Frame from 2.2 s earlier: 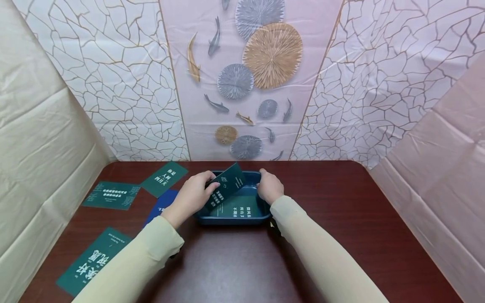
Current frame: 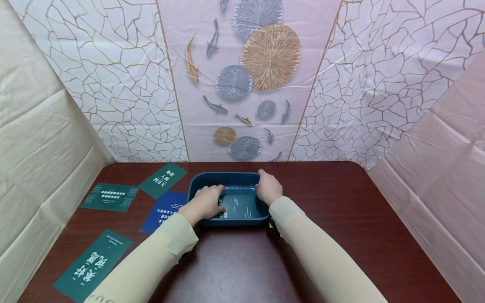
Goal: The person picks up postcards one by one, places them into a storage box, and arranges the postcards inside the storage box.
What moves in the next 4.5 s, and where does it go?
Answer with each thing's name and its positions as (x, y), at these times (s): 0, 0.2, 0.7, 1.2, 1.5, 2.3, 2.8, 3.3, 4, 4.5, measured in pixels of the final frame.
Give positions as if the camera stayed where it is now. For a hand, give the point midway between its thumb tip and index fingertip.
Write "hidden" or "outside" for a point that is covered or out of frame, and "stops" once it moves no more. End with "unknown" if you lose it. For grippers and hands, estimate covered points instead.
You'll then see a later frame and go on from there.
green postcard reading 你是人间四月天: (164, 179) (164, 179) (164, 179) (164, 179) (164, 179) (164, 179) (152, 179) (150, 180) (153, 181) (159, 181)
left hand: (232, 198) (233, 199) (232, 199) (217, 181) (185, 172) (160, 182) (159, 186) (160, 185) (158, 181) (157, 179)

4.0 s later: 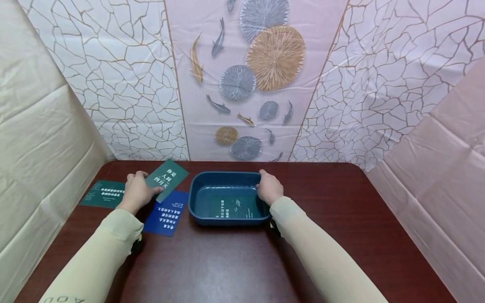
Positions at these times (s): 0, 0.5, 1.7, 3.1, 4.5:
green postcard reading 你是人间四月天: (165, 179) (168, 179) (182, 157) (221, 183) (234, 202)
left hand: (160, 180) (158, 178) (171, 156) (212, 175) (225, 192)

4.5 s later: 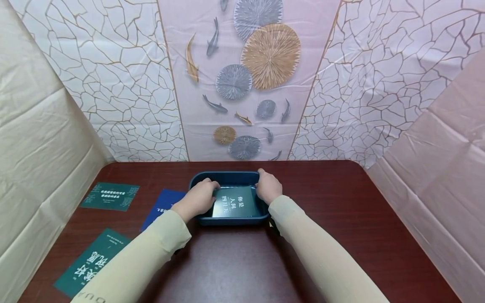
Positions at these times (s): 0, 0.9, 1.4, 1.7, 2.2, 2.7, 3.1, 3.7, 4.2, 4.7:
left hand: (224, 192) (226, 197) (226, 194) (208, 176) (171, 194) (167, 207) stops

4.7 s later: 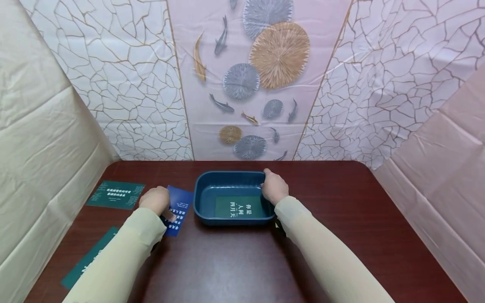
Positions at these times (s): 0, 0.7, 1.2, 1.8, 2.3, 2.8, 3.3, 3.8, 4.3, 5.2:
blue postcard with white text: (175, 210) (173, 208) (173, 197) (185, 169) (209, 167) (224, 177) (234, 192) (234, 195) stops
left hand: (174, 207) (171, 197) (170, 186) (179, 164) (200, 163) (217, 171) (229, 185) (230, 187) stops

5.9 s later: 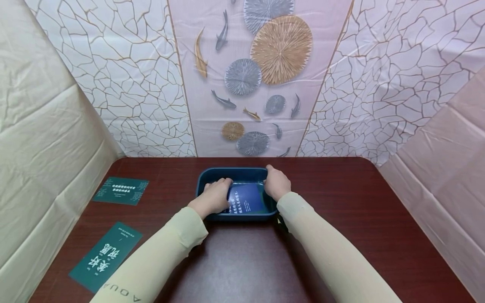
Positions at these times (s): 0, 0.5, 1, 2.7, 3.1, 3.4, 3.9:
left hand: (237, 190) (240, 194) (240, 195) (129, 227) (124, 232) (127, 235) (129, 237)

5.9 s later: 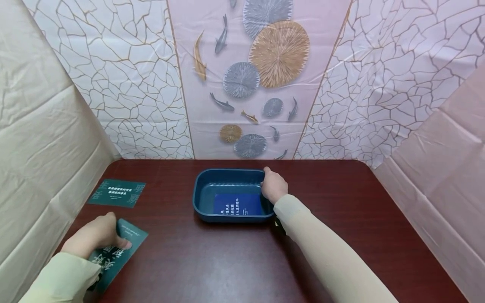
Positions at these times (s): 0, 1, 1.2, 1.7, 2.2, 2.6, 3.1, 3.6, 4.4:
green postcard reading 美好祝愿: (114, 254) (135, 239) (146, 227) (169, 184) (213, 172) (221, 184) (222, 190) (223, 193) (228, 194)
left hand: (129, 232) (153, 216) (162, 206) (178, 168) (213, 162) (226, 170) (228, 174) (228, 182) (230, 187)

